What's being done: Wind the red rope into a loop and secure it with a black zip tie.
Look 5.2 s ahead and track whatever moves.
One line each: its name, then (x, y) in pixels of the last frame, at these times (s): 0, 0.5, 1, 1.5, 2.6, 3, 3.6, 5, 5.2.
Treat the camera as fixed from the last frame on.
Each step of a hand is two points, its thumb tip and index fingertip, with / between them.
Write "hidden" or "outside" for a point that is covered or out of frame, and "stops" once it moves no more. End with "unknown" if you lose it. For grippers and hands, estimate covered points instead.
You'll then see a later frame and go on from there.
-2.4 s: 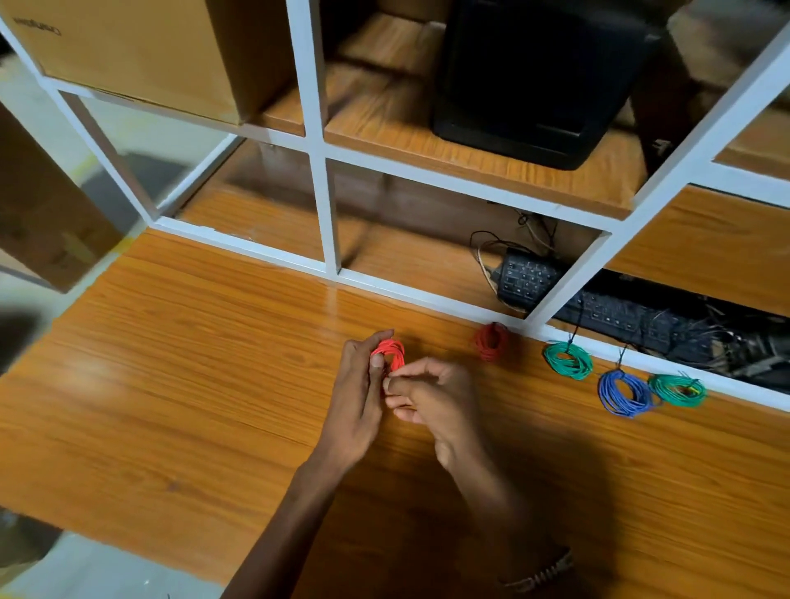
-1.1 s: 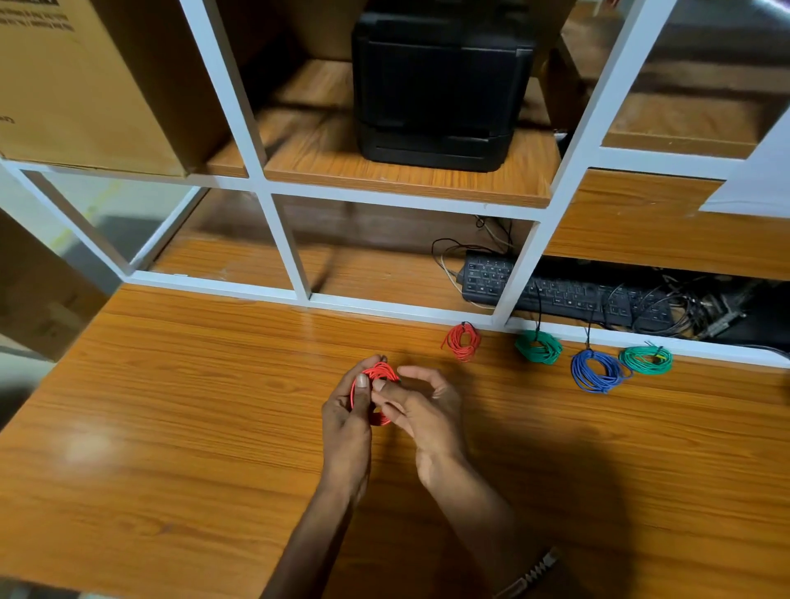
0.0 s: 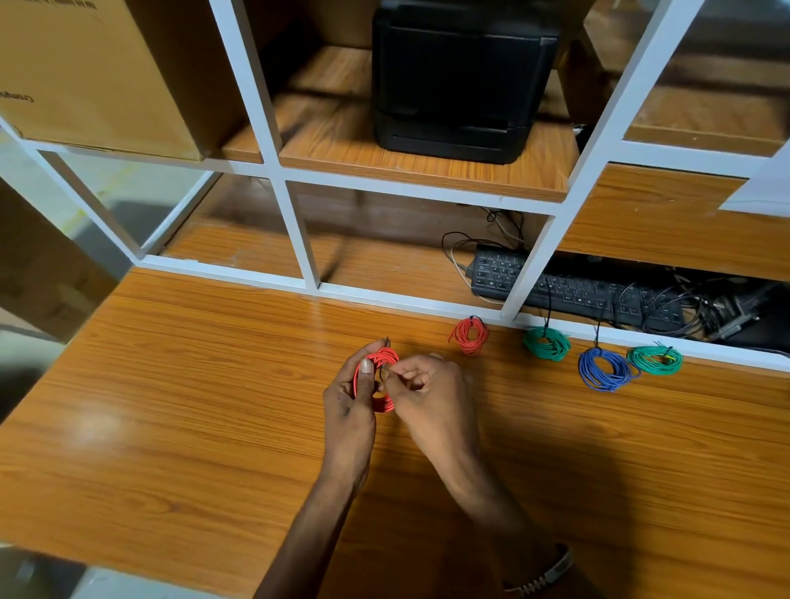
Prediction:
red rope coil: (377, 379) (379, 385) (383, 390) (381, 391) (386, 392) (386, 387) (384, 389) (388, 391) (391, 394)
black zip tie: (385, 352) (395, 356) (404, 365) (402, 376) (406, 376) (404, 374) (402, 373) (407, 372) (409, 371)
left hand: (368, 362)/(382, 347) (367, 365)/(384, 352) (377, 367)/(396, 354) (372, 366)/(392, 357) (376, 367)/(397, 356) (374, 364)/(396, 355) (372, 362)/(392, 354) (377, 364)/(398, 357) (380, 365)/(401, 356)
right hand: (387, 373)/(386, 372) (400, 355)/(395, 358) (404, 361)/(401, 362) (404, 372)/(403, 373) (408, 369)/(408, 371) (405, 370)/(403, 374) (407, 363)/(406, 361) (411, 361)/(413, 351) (412, 362)/(412, 351)

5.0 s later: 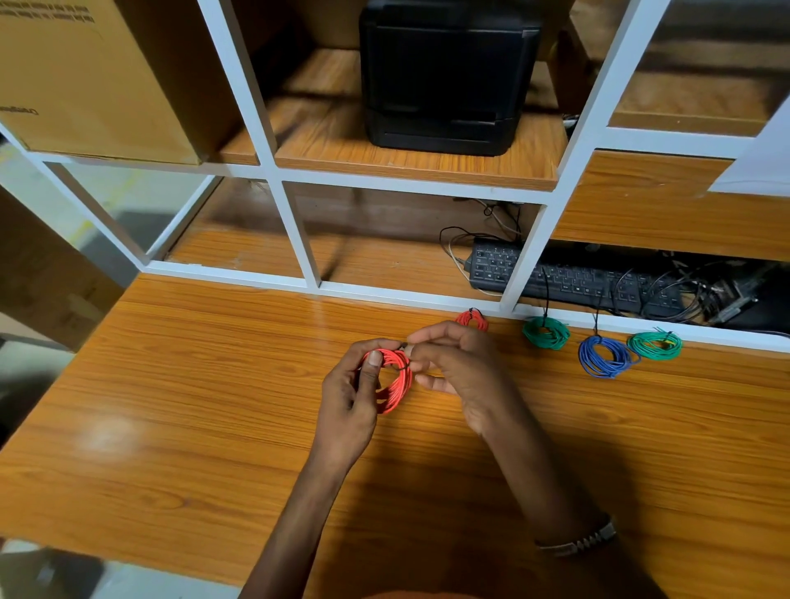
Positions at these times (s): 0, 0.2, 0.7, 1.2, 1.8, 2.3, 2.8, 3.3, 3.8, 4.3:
red rope coil: (386, 379) (389, 382) (384, 378) (390, 373) (380, 374) (386, 377) (392, 379) (393, 383) (405, 390) (435, 384)
black zip tie: (405, 361) (407, 359) (402, 355) (405, 348) (398, 350) (401, 351) (409, 354) (409, 352) (424, 358) (451, 350)
left hand: (376, 353)/(396, 346) (378, 354)/(399, 345) (371, 353)/(391, 349) (375, 349)/(397, 342) (370, 350)/(390, 342) (373, 352)/(394, 343) (380, 350)/(404, 347) (381, 354)/(404, 348) (394, 360)/(417, 353) (420, 351)/(443, 353)
right hand: (408, 350)/(409, 340) (409, 351)/(409, 340) (401, 344)/(394, 336) (411, 336)/(406, 331) (406, 336)/(405, 330) (409, 336)/(406, 330) (416, 343)/(413, 338) (417, 341)/(412, 334) (430, 339)/(424, 338) (466, 328)/(459, 325)

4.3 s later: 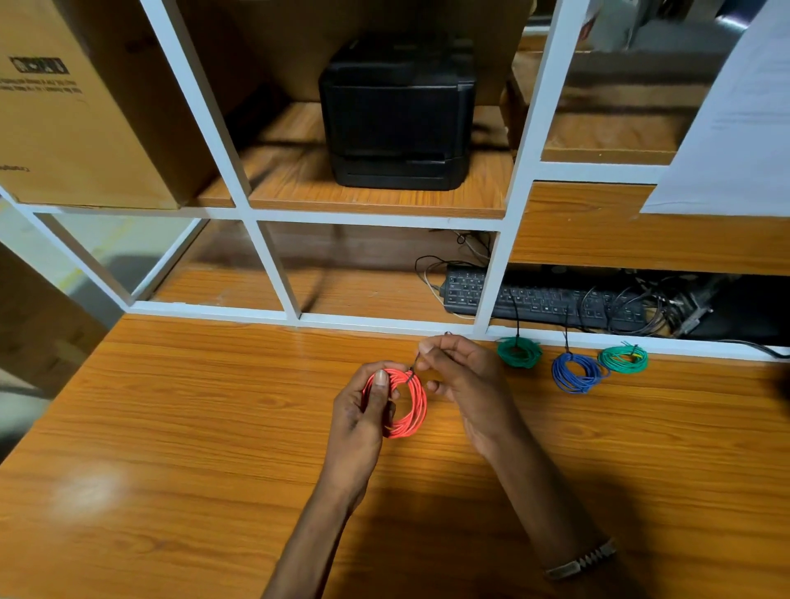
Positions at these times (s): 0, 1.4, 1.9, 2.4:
red rope coil: (396, 401) (422, 404) (406, 427) (488, 381)
black zip tie: (412, 368) (440, 368) (412, 393) (498, 365)
left hand: (381, 370)/(404, 371) (417, 376)/(435, 370) (390, 402)/(408, 398) (436, 415)/(446, 413)
right hand: (424, 346)/(419, 344) (439, 354)/(438, 358) (414, 424)/(420, 420) (492, 382)/(489, 385)

